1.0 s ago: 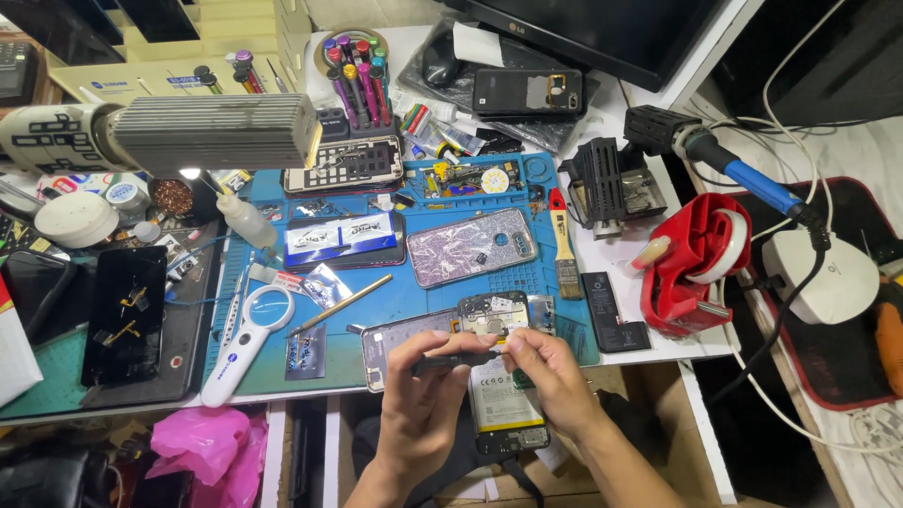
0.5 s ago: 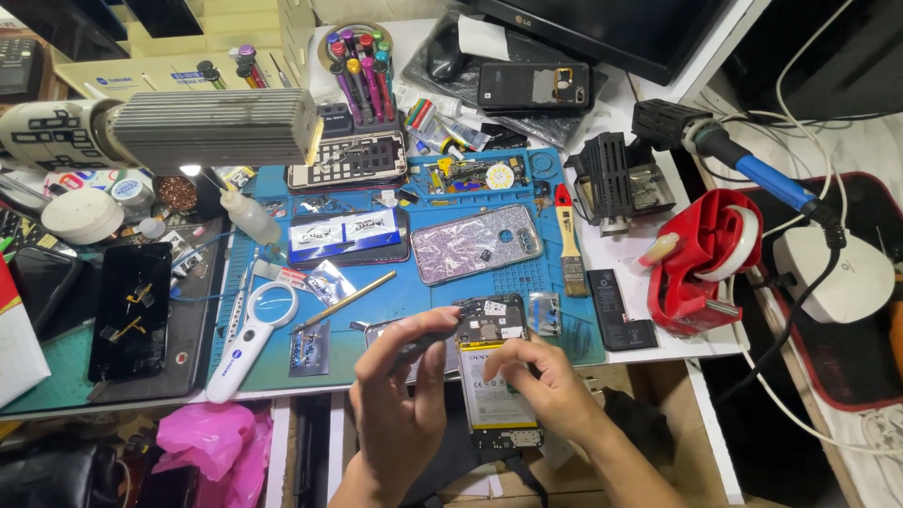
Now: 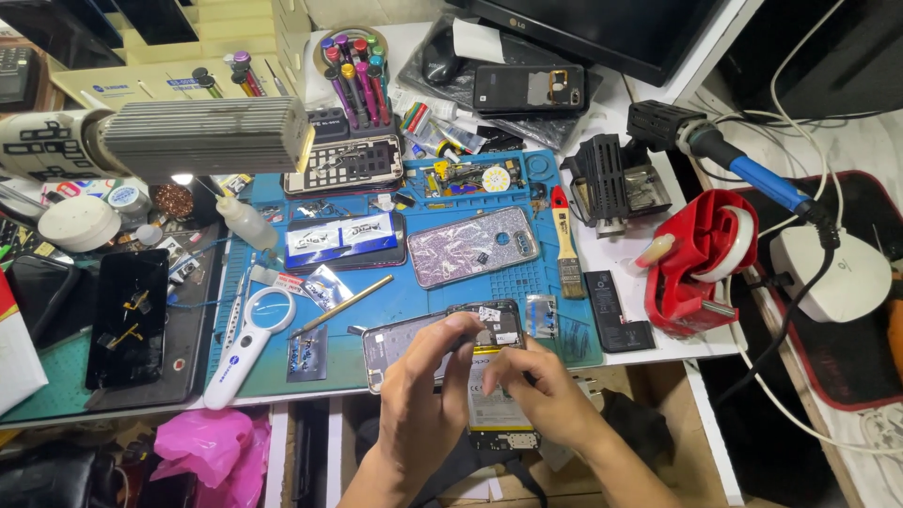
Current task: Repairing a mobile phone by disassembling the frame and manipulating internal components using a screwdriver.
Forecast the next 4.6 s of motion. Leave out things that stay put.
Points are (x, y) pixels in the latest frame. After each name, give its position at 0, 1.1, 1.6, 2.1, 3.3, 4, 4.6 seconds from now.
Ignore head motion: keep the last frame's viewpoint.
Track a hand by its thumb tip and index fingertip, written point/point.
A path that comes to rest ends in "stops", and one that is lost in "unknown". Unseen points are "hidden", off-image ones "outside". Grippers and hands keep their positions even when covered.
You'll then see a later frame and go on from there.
left hand: (468, 349)/(456, 322) (511, 276)/(506, 218) (510, 289)/(518, 234) (516, 278)/(514, 228) (517, 278)/(501, 222) (514, 280)/(510, 225) (516, 302)/(516, 247)
right hand: (512, 372)/(488, 395) (499, 357)/(546, 275) (503, 354)/(552, 273) (501, 356)/(548, 276) (498, 355)/(548, 274) (497, 361)/(545, 279) (501, 356)/(549, 268)

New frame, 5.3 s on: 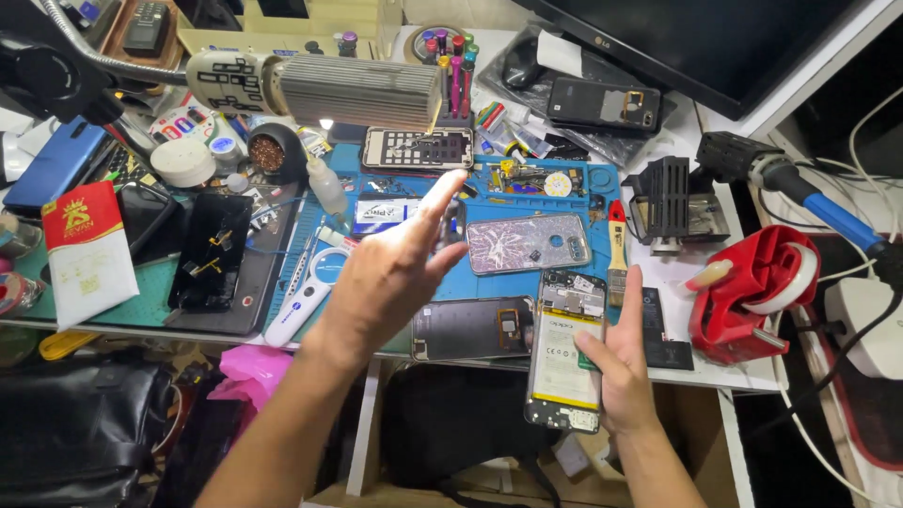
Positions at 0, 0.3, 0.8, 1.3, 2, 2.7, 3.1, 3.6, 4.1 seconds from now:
opened smartphone with exposed battery: (567, 351) (593, 357) (593, 354) (567, 352) (566, 362) stops
dark gray precision screwdriver: (450, 226) (386, 310) (395, 289) stops
left hand: (462, 256)/(456, 175) (403, 302)/(409, 254) (480, 338)/(487, 326) (567, 387)/(567, 353) (556, 351)/(566, 360) (552, 355)/(556, 362) stops
right hand: (579, 336)/(635, 267) (601, 334)/(620, 266) (601, 335)/(623, 265) (577, 342)/(580, 277) (557, 377)/(575, 276) stops

